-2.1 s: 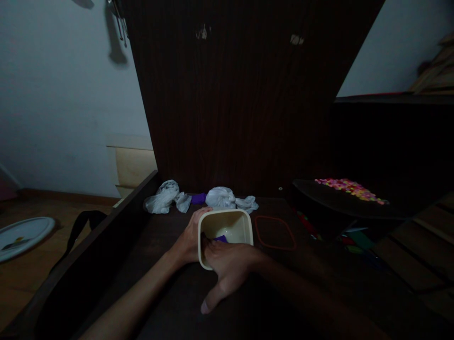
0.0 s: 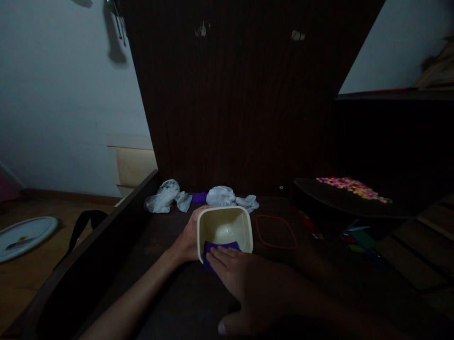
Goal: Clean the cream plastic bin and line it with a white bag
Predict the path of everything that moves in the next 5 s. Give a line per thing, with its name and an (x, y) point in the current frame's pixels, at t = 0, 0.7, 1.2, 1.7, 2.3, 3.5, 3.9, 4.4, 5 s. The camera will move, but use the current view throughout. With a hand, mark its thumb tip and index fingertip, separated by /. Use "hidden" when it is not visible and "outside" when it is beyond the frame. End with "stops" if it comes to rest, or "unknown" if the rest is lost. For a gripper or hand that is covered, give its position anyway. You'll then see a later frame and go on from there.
purple cloth: (219, 252) (228, 235) (223, 235) (228, 251) (236, 233) (235, 220) (229, 240) (235, 226) (234, 219)
right hand: (217, 296)/(204, 256) (225, 297)/(223, 259) (200, 298)/(199, 246) (227, 307)/(212, 258) (237, 270)/(231, 250) (238, 249)/(235, 242) (207, 272)/(227, 263) (226, 259)/(227, 253) (221, 252)/(229, 258)

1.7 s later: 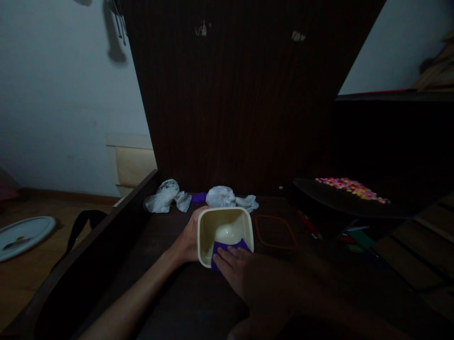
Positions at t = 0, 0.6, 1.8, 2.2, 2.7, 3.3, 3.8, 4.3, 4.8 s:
purple cloth: (228, 251) (235, 233) (235, 220) (229, 240) (235, 226) (233, 219) (219, 247) hidden hidden
right hand: (227, 307)/(212, 258) (236, 270)/(230, 250) (238, 249)/(234, 242) (207, 272)/(226, 263) (226, 259)/(226, 253) (221, 252)/(228, 258) (219, 256)/(220, 251) (219, 236)/(212, 232) (222, 246)/(220, 249)

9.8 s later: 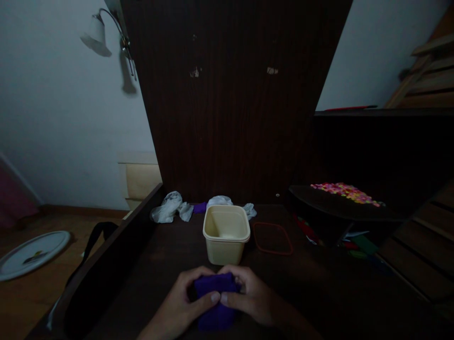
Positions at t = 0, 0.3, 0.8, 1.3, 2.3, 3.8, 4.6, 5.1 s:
purple cloth: (216, 298) (207, 292) (178, 208) (197, 213) hidden (197, 200) stops
knotted white plastic bag: (221, 201) (221, 201) (221, 201) (221, 201) (228, 203) (230, 181) (228, 212) (227, 220)
left hand: (216, 294)/(214, 278) (203, 280)/(194, 287) (183, 202)/(180, 202) (202, 218)/(205, 214) (226, 208)/(225, 205) (224, 166)/(219, 167) (228, 196)/(226, 193) (221, 210)/(227, 205)
right hand: (219, 302)/(215, 285) (223, 297)/(224, 287) (246, 281)/(245, 287) (250, 289)/(247, 294) (249, 287)/(247, 293) (244, 246)/(253, 209) (240, 221)/(241, 215) (239, 212)/(238, 207)

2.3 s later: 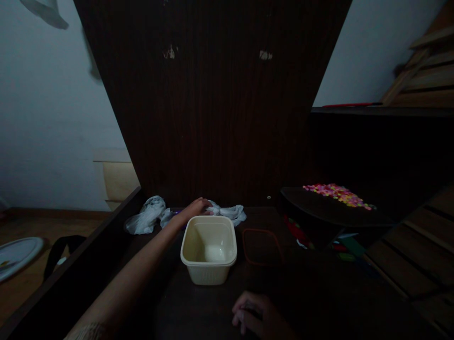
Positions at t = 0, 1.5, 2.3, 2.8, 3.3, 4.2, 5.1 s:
knotted white plastic bag: (215, 211) (211, 196) (211, 231) (210, 241) stops
left hand: (213, 214)/(213, 210) (204, 175)/(201, 173) (211, 209)/(210, 204) (204, 224)/(211, 217) (210, 227)/(208, 214) (204, 220)/(208, 219) (206, 216)/(213, 215)
right hand: (235, 312)/(233, 316) (229, 269)/(241, 221) (225, 237)/(227, 228) (224, 228)/(224, 220) (215, 220)/(214, 212) (213, 229)/(212, 227) (215, 223)/(215, 223)

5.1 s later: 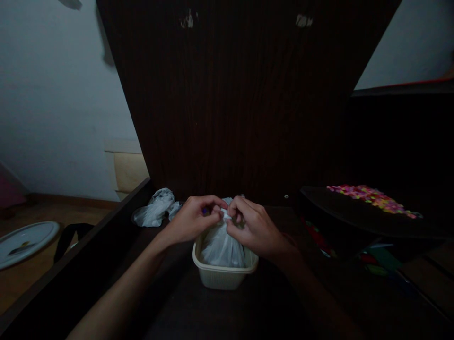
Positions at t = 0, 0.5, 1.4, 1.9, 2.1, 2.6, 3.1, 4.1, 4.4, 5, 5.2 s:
left hand: (221, 213)/(229, 212) (218, 212)/(227, 210) (225, 217)/(229, 210) (220, 216)/(230, 215) (220, 216)/(228, 218) (222, 214)/(218, 220) (220, 213)/(223, 218) (225, 212)/(223, 218) (223, 212)/(223, 215) (225, 212)/(221, 220) (225, 210)/(223, 217)
right hand: (231, 221)/(232, 221) (235, 224)/(241, 222) (232, 223)/(237, 219) (232, 227)/(242, 225) (232, 229)/(243, 227) (229, 226)/(232, 221) (234, 223)/(237, 225) (232, 224)/(234, 227) (234, 228)/(237, 231) (229, 224)/(235, 227) (229, 224)/(234, 231)

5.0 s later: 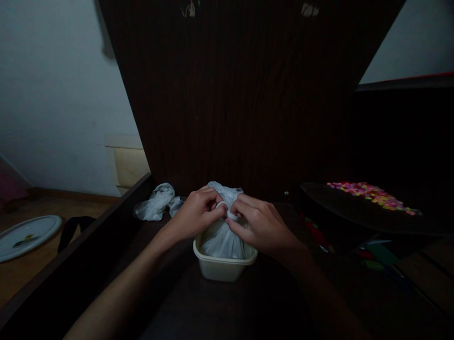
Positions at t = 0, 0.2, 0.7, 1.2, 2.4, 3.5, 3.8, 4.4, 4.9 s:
knotted white plastic bag: (223, 236) (224, 236) (223, 235) (223, 234) (224, 234) (224, 232) (226, 228) (237, 178) (228, 195)
left hand: (225, 206)/(222, 214) (225, 204)/(223, 210) (224, 201)/(222, 208) (223, 200)/(221, 205) (222, 199)/(218, 205) (225, 194)/(222, 200) (228, 196)/(226, 192) (212, 190)/(211, 181) (233, 185)/(231, 178)
right hand: (230, 218)/(235, 221) (229, 217)/(234, 224) (230, 219)/(239, 221) (228, 226)/(236, 235) (241, 220)/(243, 220) (230, 221)/(227, 198) (230, 203)/(234, 205) (243, 157)/(244, 154) (232, 185)/(232, 186)

